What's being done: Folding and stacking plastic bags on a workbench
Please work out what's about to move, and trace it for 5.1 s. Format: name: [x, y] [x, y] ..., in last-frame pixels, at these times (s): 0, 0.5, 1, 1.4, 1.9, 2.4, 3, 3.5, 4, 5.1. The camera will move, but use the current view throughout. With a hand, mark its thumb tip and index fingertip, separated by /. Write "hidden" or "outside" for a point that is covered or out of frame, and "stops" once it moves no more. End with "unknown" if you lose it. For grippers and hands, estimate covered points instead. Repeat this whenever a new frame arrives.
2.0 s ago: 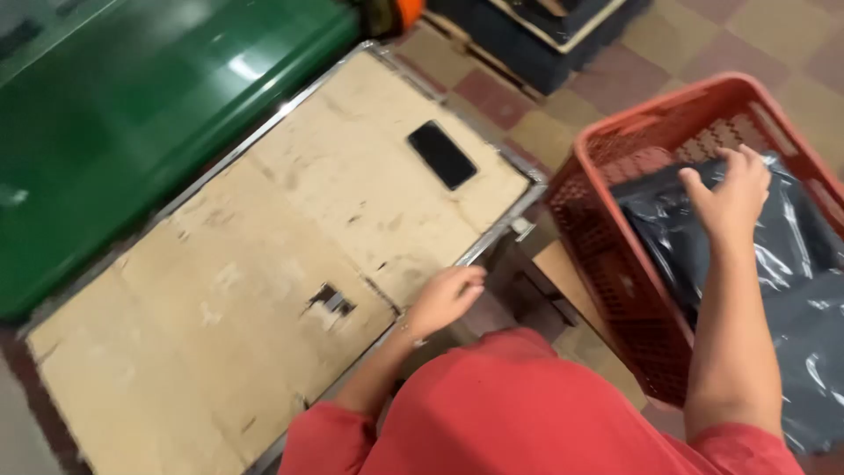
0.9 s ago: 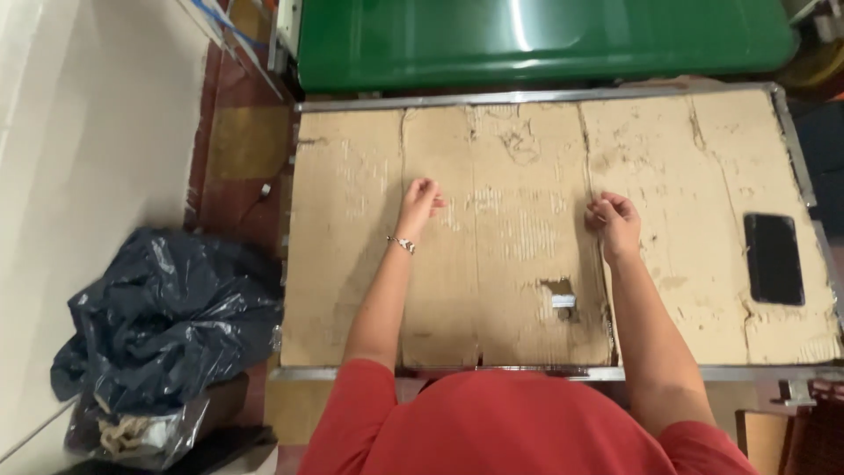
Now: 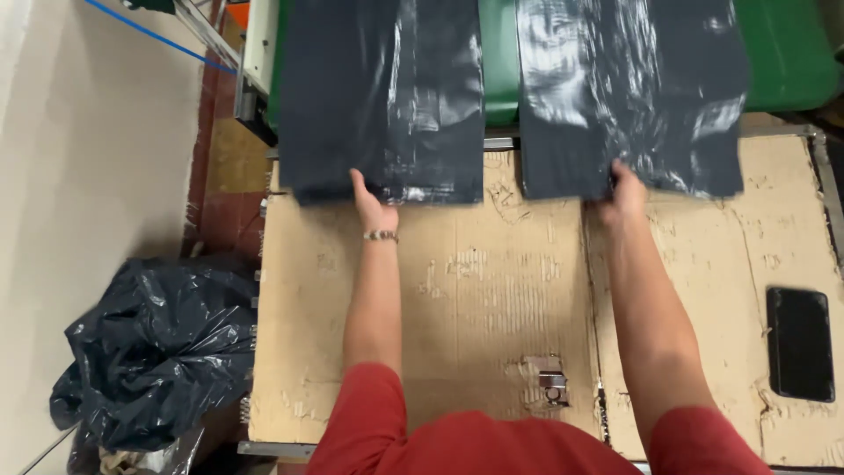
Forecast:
dark gray plastic bag bundle: [382, 100] [370, 258] [377, 294] [389, 259] [396, 271] [404, 254] [395, 250] [402, 328] [391, 339] [420, 344]
dark gray plastic bag bundle: [630, 98] [628, 252] stops
left hand: [352, 161]/[367, 161] [366, 395]/[351, 387] [330, 299]/[300, 249] [322, 366]/[301, 372] [321, 374]/[307, 378] [449, 303]/[431, 265] [431, 282]/[425, 260] [297, 272]/[321, 275] [427, 310]/[413, 278] [335, 336]/[358, 340]
right hand: [612, 156]/[608, 157] [494, 354]/[525, 297] [515, 287]/[506, 267] [499, 300]/[510, 292] [513, 332]/[528, 319] [483, 177]/[504, 177] [448, 163]/[457, 149] [500, 340]/[488, 345] [389, 314]/[392, 277] [467, 380]/[465, 389]

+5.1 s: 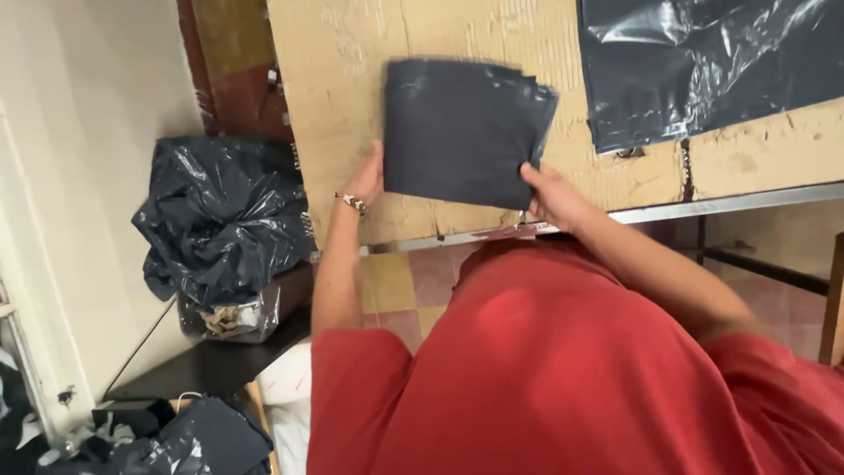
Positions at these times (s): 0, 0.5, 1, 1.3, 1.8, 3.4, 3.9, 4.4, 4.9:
dark gray plastic bag bundle: [464, 132] [462, 130] [460, 139] [453, 146] [427, 139] stops
dark gray plastic bag bundle: [705, 63] [705, 63] [705, 63] [715, 55] outside [727, 180] [707, 36] [648, 16] [652, 16]
left hand: [373, 144]/[398, 152] [411, 102]/[413, 91] [411, 97]/[390, 100] [398, 121]/[381, 117] [623, 103]/[616, 72] [595, 267]/[610, 236] outside outside [738, 11]/outside
right hand: [520, 159]/[518, 173] [510, 110]/[503, 60] [519, 106]/[520, 89] [613, 64]/[621, 48] outside outside outside outside outside

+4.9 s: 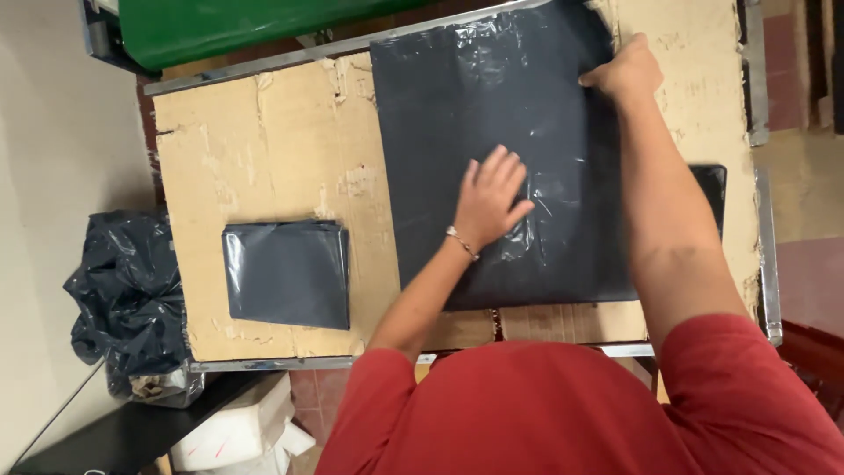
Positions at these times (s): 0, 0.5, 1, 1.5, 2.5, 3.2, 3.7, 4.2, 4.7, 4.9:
dark gray plastic bag bundle: [504, 158] [521, 218] [512, 241] [512, 260] [562, 285] [300, 263] [298, 337] outside outside outside
left hand: [525, 197]/[516, 165] [391, 157]/[454, 158] [405, 229]/[387, 206] [501, 367]/[493, 355] [507, 295]/[492, 282] [246, 259]/[227, 255] [263, 323]/[250, 314] outside outside outside
right hand: [578, 81]/[629, 53] [596, 159]/[606, 158] [631, 286]/[606, 261] [488, 344]/[480, 310] [568, 305]/[581, 286] [325, 281]/[330, 262] [316, 373]/[325, 291] outside outside outside

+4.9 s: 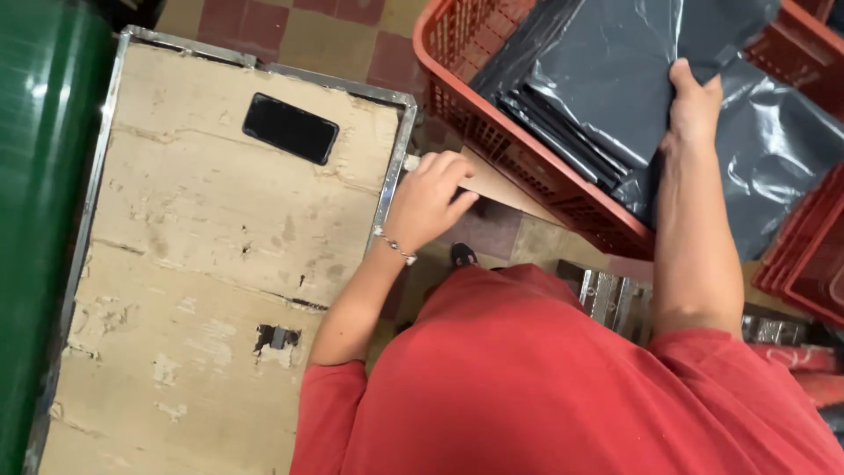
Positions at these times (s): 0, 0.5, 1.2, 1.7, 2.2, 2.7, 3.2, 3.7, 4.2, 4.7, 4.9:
dark gray plastic bag bundle: [630, 77] [622, 59] [584, 85] [584, 85] [584, 85] [584, 85] [584, 85] [584, 85] [584, 85] hidden hidden
dark gray plastic bag bundle: hidden hidden hidden hidden hidden hidden [129, 222] [179, 255] [249, 293] [248, 339] [232, 421]
black smartphone: [290, 128] [290, 128] [290, 128] [273, 130] [280, 132] [266, 151] [292, 129] [319, 132] stops
left hand: [473, 193]/[468, 180] [569, 164]/[596, 89] [509, 202]/[500, 155] [333, 368]/[323, 361] [261, 409]/[258, 401] [187, 326]/[187, 323] [81, 285]/[100, 273] [214, 373]/[205, 362] [257, 385]/[270, 383] [249, 426]/[243, 419] outside
right hand: [677, 60]/[686, 47] [589, 0]/outside [428, 35]/outside [276, 151]/[270, 97] [279, 150]/[270, 87] [295, 177]/[261, 138] [301, 150]/[288, 103] [266, 198]/[263, 170] [288, 212]/[304, 190] [299, 257]/[274, 218] [319, 276]/[297, 257]

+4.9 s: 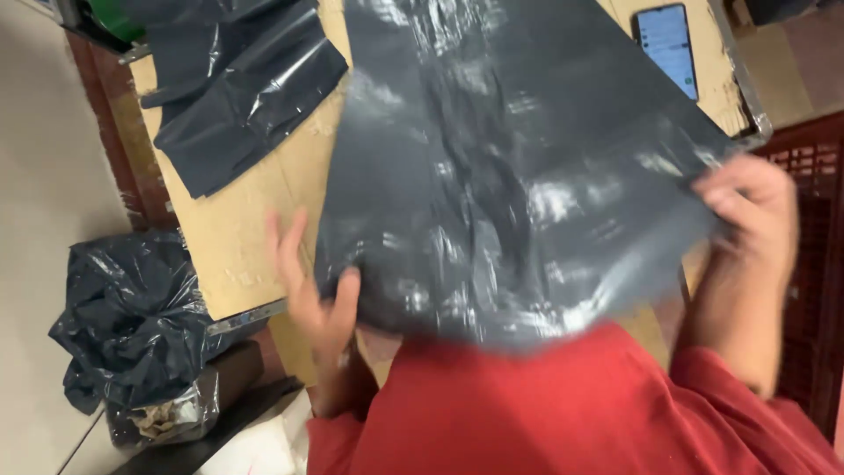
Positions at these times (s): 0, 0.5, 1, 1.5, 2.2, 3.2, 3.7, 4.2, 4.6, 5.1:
dark gray plastic bag bundle: [508, 172] [488, 62] [467, 49] [473, 49] [490, 106] [491, 117] [512, 137] [549, 121] [549, 110] [545, 108]
dark gray plastic bag bundle: [237, 82] [237, 82] [237, 82] [237, 82] [237, 82] [237, 82] [237, 82] [237, 82] [237, 82] [272, 116]
left hand: [354, 270]/[314, 220] [307, 51]/[335, 35] [380, 80]/[345, 62] [497, 74]/[482, 35] [352, 95]/[391, 93] [407, 202]/[411, 192] [486, 231]/[481, 229] [484, 111]/[472, 116] [494, 109]/[475, 99] [392, 203]/[390, 202]
right hand: [693, 154]/[691, 121] outside outside outside [602, 65]/[605, 67] [603, 147]/[593, 143] [493, 221]/[481, 182] [577, 162]/[566, 174] [542, 106]/[551, 100] [300, 51]/[305, 41]

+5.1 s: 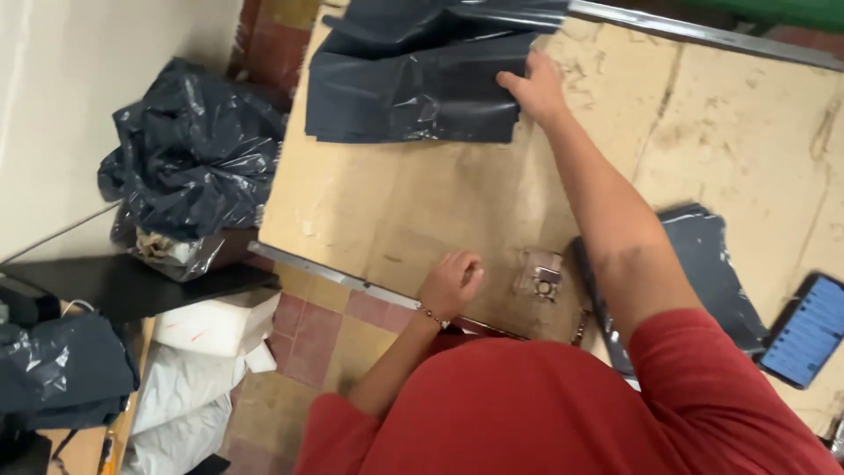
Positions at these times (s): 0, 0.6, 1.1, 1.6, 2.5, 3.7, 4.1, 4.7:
dark gray plastic bag bundle: [422, 73] [472, 135] [458, 179] [461, 189] [413, 316] [466, 127] [462, 132] [462, 193]
left hand: [481, 268]/[480, 263] [462, 199]/[461, 162] [318, 188]/[315, 186] [340, 194]/[336, 201] [177, 366]/[194, 343] [373, 53]/[354, 55] [437, 126]/[437, 121] [327, 100]/[348, 108]
right hand: [502, 74]/[512, 63] [530, 149]/[528, 146] [539, 231]/[547, 231] [534, 240]/[542, 243] [564, 463]/[565, 436] [546, 58]/[579, 58] [538, 31]/[565, 16] [533, 220]/[524, 225]

